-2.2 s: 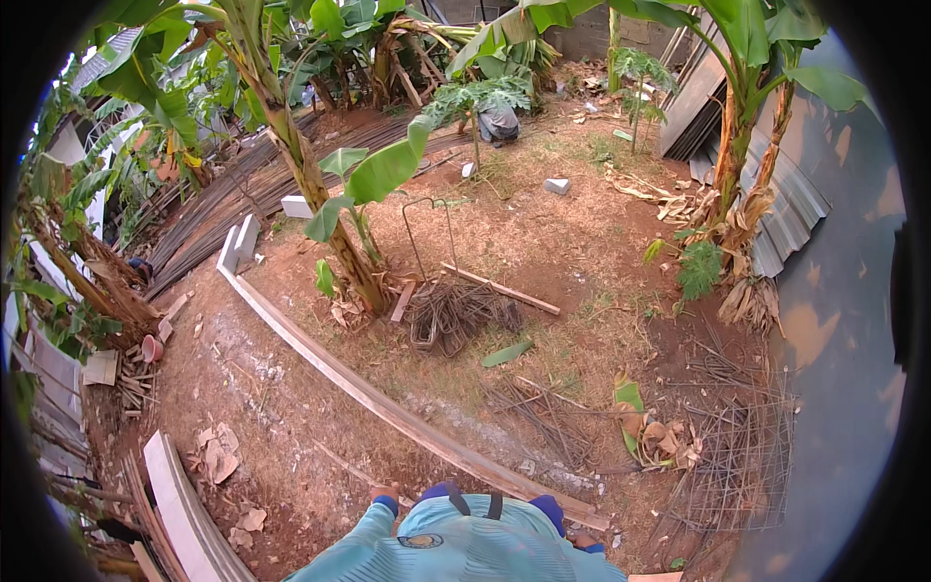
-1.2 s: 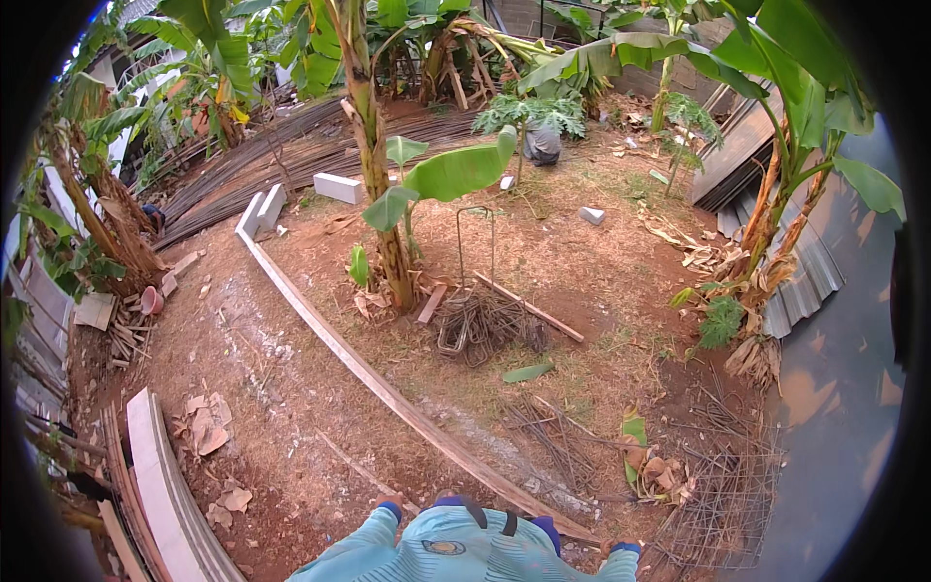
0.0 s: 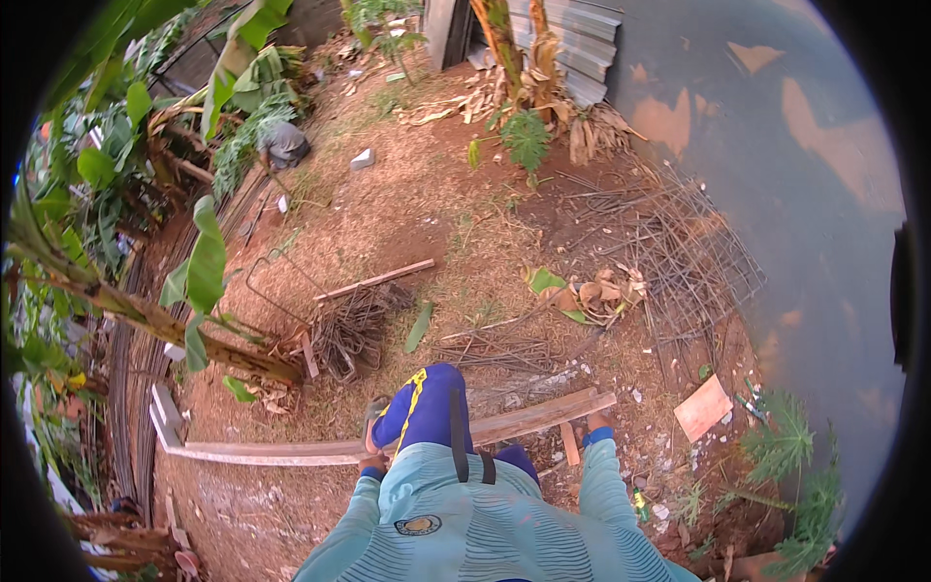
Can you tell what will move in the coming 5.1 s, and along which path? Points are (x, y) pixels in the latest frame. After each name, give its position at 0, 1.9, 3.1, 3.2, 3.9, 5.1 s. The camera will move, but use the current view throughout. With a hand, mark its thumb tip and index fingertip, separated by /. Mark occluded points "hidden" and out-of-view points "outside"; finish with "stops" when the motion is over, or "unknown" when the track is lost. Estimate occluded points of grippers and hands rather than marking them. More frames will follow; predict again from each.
left hand: (389, 463)/(386, 456) (438, 416)/(441, 421) (465, 443)/(458, 446) (465, 444)/(457, 446) (489, 451)/(475, 456) (415, 363)/(402, 377)
right hand: (593, 412)/(589, 416) (424, 461)/(431, 461) (452, 440)/(453, 444) (450, 439)/(451, 443) (429, 422)/(433, 428) (445, 474)/(441, 474)

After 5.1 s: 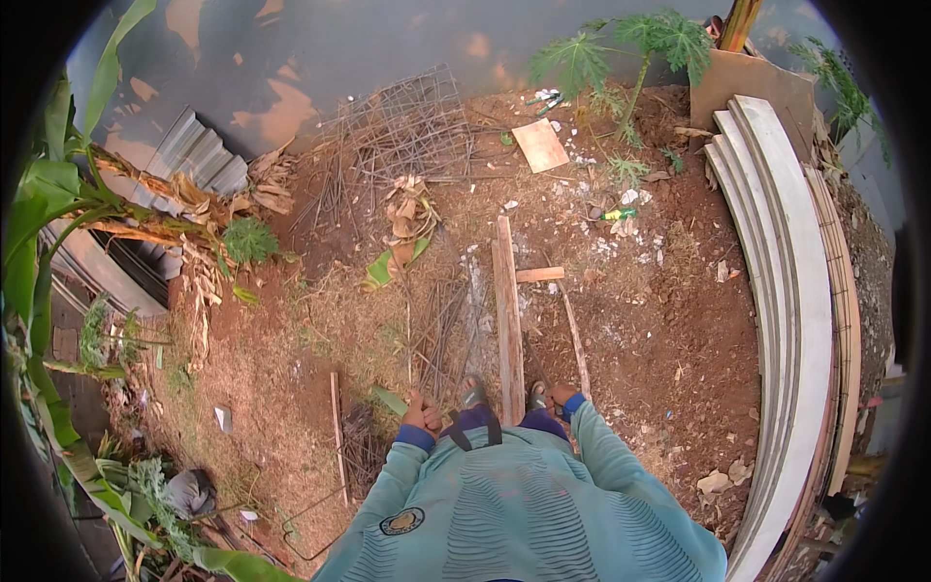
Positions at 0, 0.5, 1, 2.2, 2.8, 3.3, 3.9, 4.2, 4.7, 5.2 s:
thick ribbed rebar bending tool: hidden (567, 399) (535, 416) (519, 468) (519, 466) (518, 472) (520, 472) (521, 472) (522, 466) (524, 459)
left hand: (410, 389)/(421, 405) (459, 373)/(467, 390) (505, 382)/(510, 399) (530, 442)/(519, 445) (528, 441)/(520, 445) (511, 460)/(511, 454) (501, 452)/(511, 451) (499, 451)/(514, 453) (498, 450)/(511, 444) (529, 448)/(515, 451)
right hand: (544, 391)/(543, 395) (591, 455)/(592, 463) (547, 489)/(542, 492) (512, 536)/(512, 534) (506, 523)/(508, 523) (507, 538)/(509, 531) (508, 539)/(513, 531) (511, 542)/(515, 533) (518, 546)/(525, 538) (516, 559)/(530, 546)

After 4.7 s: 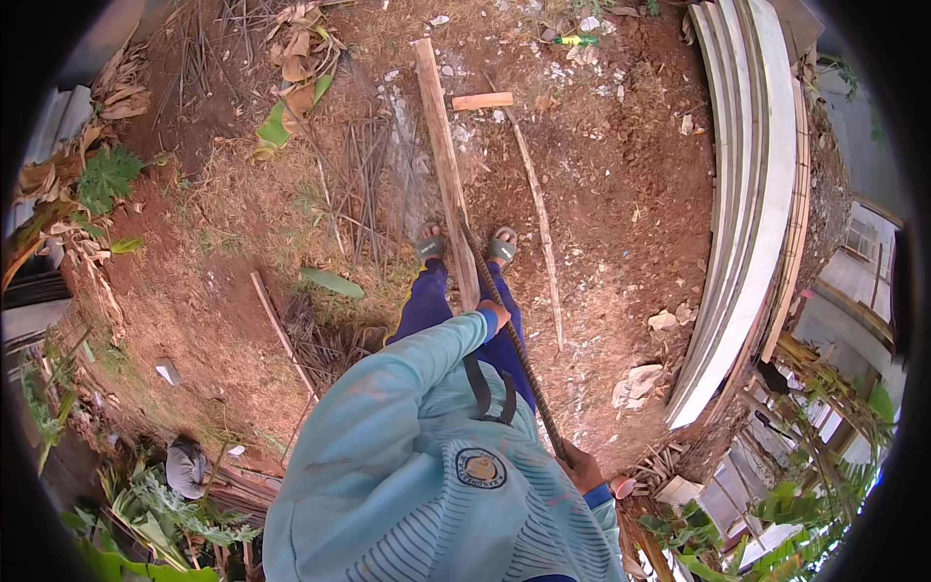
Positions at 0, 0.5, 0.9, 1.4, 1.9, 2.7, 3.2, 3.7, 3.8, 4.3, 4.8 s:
thick ribbed rebar bending tool: (521, 354) (518, 341) (519, 342) (519, 345) (501, 330) (523, 336) (506, 324) (488, 302) (484, 294) (464, 289) (482, 276)
thin steel rod: hidden hidden hidden hidden hidden hidden hidden (459, 269) (460, 267) (454, 256) (436, 219)
left hand: (479, 326)/(490, 315) (515, 320)/(498, 323) (510, 318)/(494, 322) (505, 318)/(497, 327) (500, 322)/(493, 331) (513, 315)/(509, 330) (509, 321)/(497, 334) (513, 317)/(503, 329) (516, 313)/(504, 324) (503, 301)/(497, 306) (441, 209)/(443, 218)
right hand: (554, 459)/(554, 445) (545, 461)/(551, 441) (561, 438)/(562, 421) (557, 434)/(561, 417) (544, 427)/(547, 412) (569, 436)/(571, 423) (548, 411)/(550, 405) (534, 381)/(533, 378) (536, 373)/(535, 371) (530, 358)/(532, 361) (533, 345)/(533, 345)

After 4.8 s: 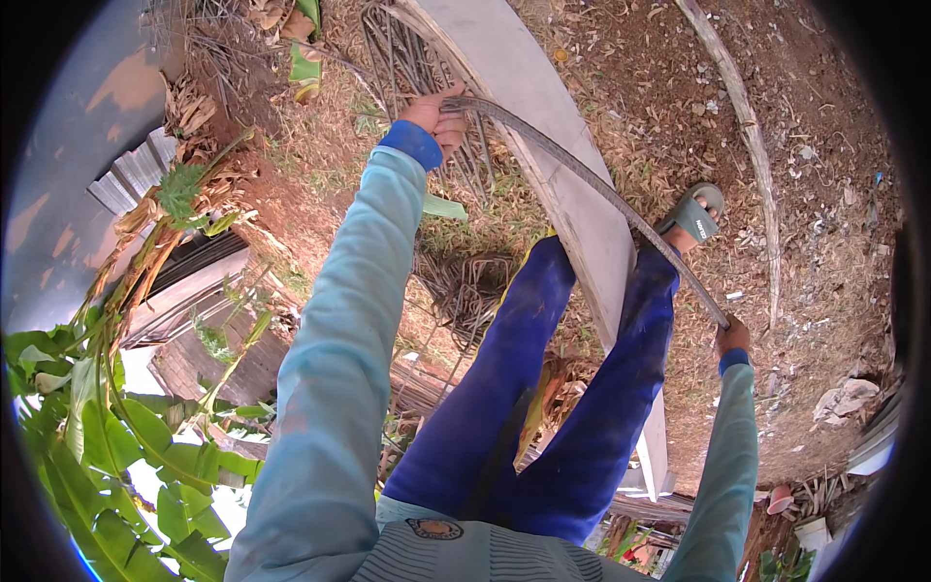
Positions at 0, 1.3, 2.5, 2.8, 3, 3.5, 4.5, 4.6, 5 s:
thick ribbed rebar bending tool: (608, 192) (586, 228) (568, 222) (601, 194) (604, 176) (633, 161) (599, 145) stops
thin steel rod: (448, 105) (450, 113) (467, 89) (490, 77) (491, 72) (501, 65) (463, 39) (465, 35) (462, 24)
left hand: (454, 82)/(462, 97) (469, 178)/(484, 177) (513, 138)/(554, 157) (551, 127)/(585, 148) (566, 124)/(579, 157) (588, 113)/(593, 146) (442, 23)/(438, 34) (442, 27)/(443, 35) (442, 36)/(453, 31)
right hand: (721, 322)/(721, 319) (619, 516)/(628, 527) (618, 491)/(626, 500) (663, 461)/(665, 470) (684, 434)/(682, 444) (733, 359)/(733, 365) (708, 278)/(714, 272) (707, 280)/(712, 275) (717, 287)/(722, 288)

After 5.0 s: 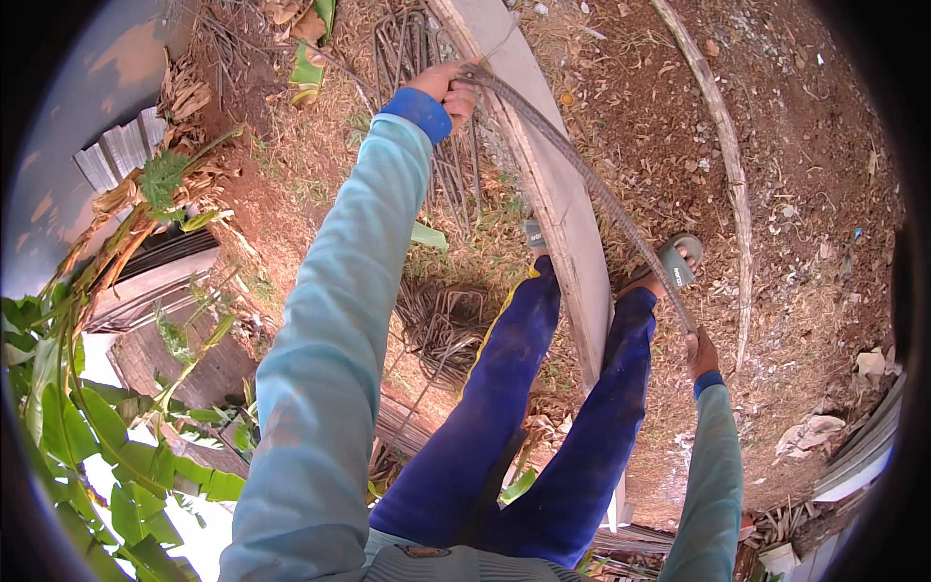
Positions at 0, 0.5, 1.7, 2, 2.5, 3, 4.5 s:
thick ribbed rebar bending tool: (599, 186) (595, 178) (627, 177) (590, 183) (605, 158) (581, 158) (584, 135)
thin steel rod: (487, 55) (483, 56) (409, 120) (389, 113) hidden hidden (394, 3)
left hand: (466, 64)/(476, 61) (467, 58)/(479, 59) (429, 212)/(440, 207) (433, 191)/(454, 186) (506, 150)/(546, 157) (572, 154)/(577, 186) outside
right hand: (691, 332)/(695, 333) (694, 345)/(694, 349) (651, 520)/(638, 543) (598, 564)/outside (627, 475)/(625, 492) (649, 401)/(647, 412) (688, 340)/(686, 351)

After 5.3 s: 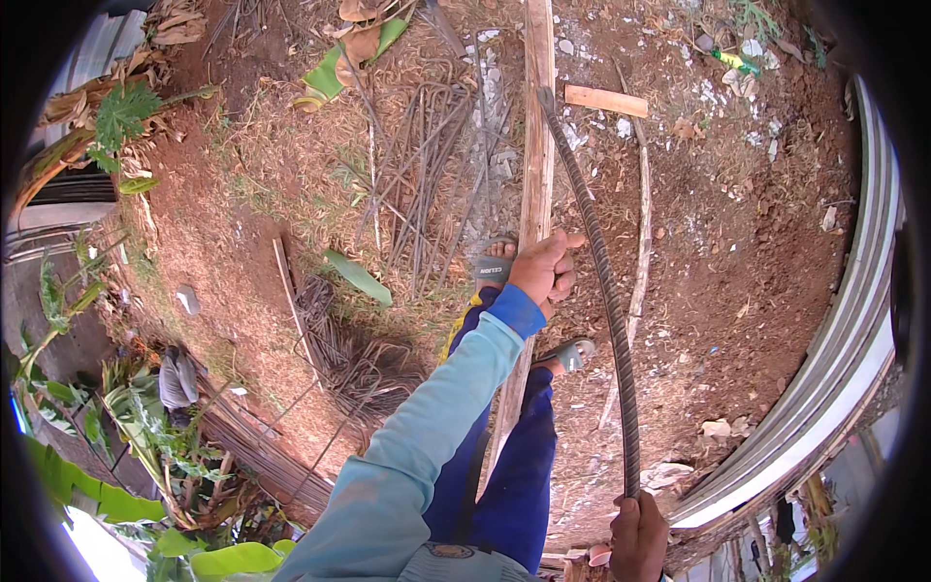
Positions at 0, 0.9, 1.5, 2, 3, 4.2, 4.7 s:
thick ribbed rebar bending tool: (608, 284) (588, 259) (599, 260) (580, 243) (574, 237) (630, 195) (594, 208)
thin steel rod: hidden (518, 148) (555, 135) (536, 138) hidden (500, 79) (505, 79)
left hand: (561, 231)/(581, 243) (593, 241)/(588, 257) (597, 234)/(593, 250) (585, 226)/(572, 244) (528, 81)/(533, 87) (530, 125)/(546, 130) (521, 128)/(530, 139)
right hand: (631, 505)/(621, 502) (607, 445)/(595, 459) (618, 424)/(609, 435) (607, 393)/(605, 400) (594, 413)/(597, 420) (682, 419)/(691, 439) (638, 391)/(646, 401)

